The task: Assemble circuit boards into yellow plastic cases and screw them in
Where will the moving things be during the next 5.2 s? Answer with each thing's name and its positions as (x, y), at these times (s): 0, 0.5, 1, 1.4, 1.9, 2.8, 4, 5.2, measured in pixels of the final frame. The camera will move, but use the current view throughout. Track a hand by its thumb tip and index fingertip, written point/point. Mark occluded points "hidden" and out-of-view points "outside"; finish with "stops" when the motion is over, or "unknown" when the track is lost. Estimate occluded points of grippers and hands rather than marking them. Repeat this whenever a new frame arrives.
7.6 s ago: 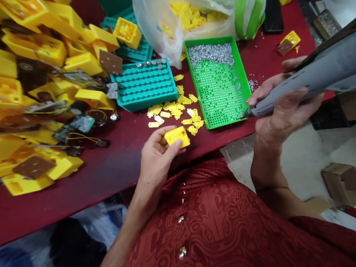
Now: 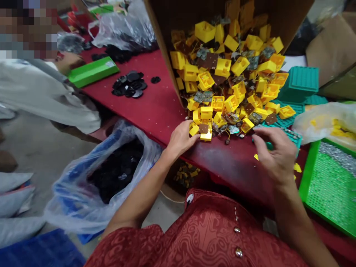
yellow plastic case: (194, 129) (198, 140) (204, 142) (221, 143) (209, 148) (243, 157) (250, 165) (236, 158)
small circuit board with wired buzzer: (204, 128) (204, 128) (207, 132) (211, 135) (216, 140) (263, 166) (261, 171) (250, 157)
left hand: (197, 134)/(194, 122) (200, 143)/(200, 130) (207, 144)/(209, 136) (220, 143)/(221, 139) (205, 144)/(212, 143) (243, 154)/(246, 153) (251, 180)/(245, 147) (245, 160)/(238, 153)
right hand: (256, 135)/(253, 133) (206, 141)/(206, 132) (209, 140)/(207, 134) (239, 139)/(237, 137) (242, 139)/(241, 128) (256, 167)/(251, 162) (252, 171)/(249, 167) (254, 167)/(252, 166)

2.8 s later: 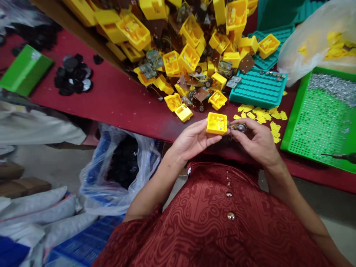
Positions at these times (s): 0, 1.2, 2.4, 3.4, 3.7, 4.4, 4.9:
yellow plastic case: (217, 124) (218, 132) (211, 127) (214, 132) (214, 125) (218, 119) (221, 125)
small circuit board with wired buzzer: (237, 128) (236, 134) (225, 121) (230, 127) (226, 121) (227, 118) (233, 121)
left hand: (212, 121)/(220, 118) (220, 148)/(206, 113) (216, 127)/(213, 121) (217, 129)/(219, 126) (221, 126)/(225, 122) (226, 131)/(227, 132) (227, 118)/(226, 112)
right hand: (230, 131)/(228, 127) (228, 137)/(226, 133) (235, 130)/(233, 130) (239, 136)/(235, 137) (238, 129)/(235, 128) (232, 132)/(229, 133) (243, 129)/(240, 128)

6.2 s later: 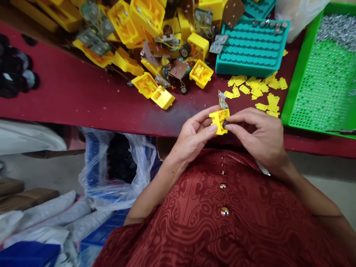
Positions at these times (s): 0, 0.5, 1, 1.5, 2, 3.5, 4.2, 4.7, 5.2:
yellow plastic case: (220, 121) (220, 120) (215, 116) (220, 123) (217, 123) (211, 128) (212, 128) (221, 122) (246, 116)
small circuit board with wired buzzer: (222, 100) (223, 99) (220, 96) (231, 101) (231, 103) (212, 130) (211, 129) (221, 122) (246, 116)
left hand: (223, 126)/(222, 108) (226, 125)/(223, 107) (233, 117)/(220, 106) (239, 127)/(229, 110) (238, 126)/(223, 116) (212, 136)/(215, 111) (218, 126)/(218, 113) (227, 120)/(227, 107) (260, 117)/(249, 106)
right hand: (226, 124)/(221, 123) (226, 123)/(222, 125) (234, 121)/(227, 108) (243, 106)/(236, 107) (238, 105)/(236, 105) (217, 127)/(215, 130) (220, 124)/(216, 125) (233, 126)/(224, 124) unknown

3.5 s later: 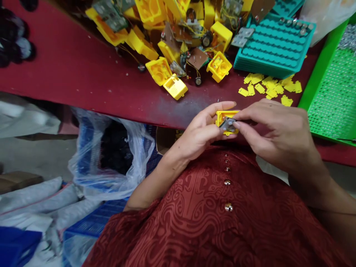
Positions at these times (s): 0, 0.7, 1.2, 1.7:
yellow plastic case: (228, 122) (228, 123) (238, 118) (263, 114)
small circuit board with wired buzzer: (229, 125) (228, 123) (238, 118) (263, 114)
left hand: (229, 130)/(233, 106) (237, 121)/(234, 109) (247, 116)/(245, 103) (279, 115)/(267, 104)
right hand: (235, 121)/(232, 124) (239, 118)/(233, 120) (253, 122)/(243, 119) unknown

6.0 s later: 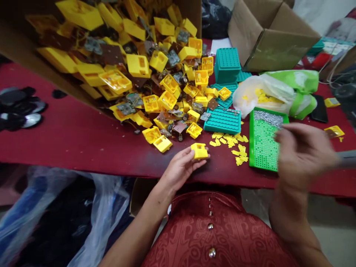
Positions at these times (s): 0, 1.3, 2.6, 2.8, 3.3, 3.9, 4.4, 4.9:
yellow plastic case: (200, 151) (195, 151) (198, 148) (201, 148) (204, 147) (209, 149) (197, 149) (198, 147)
left hand: (203, 149)/(204, 147) (201, 150)/(199, 145) (202, 153)/(199, 142) (204, 151)/(201, 141) (207, 150)/(204, 140) (209, 148)/(208, 142) (202, 144)/(199, 142) (197, 145)/(199, 140)
right hand: (271, 121)/(265, 121) (235, 112)/(233, 111) (202, 146)/(200, 148) (210, 141)/(209, 144) (210, 146)/(209, 144) (227, 135)/(229, 134) (241, 114)/(238, 117) (231, 118)/(230, 120)

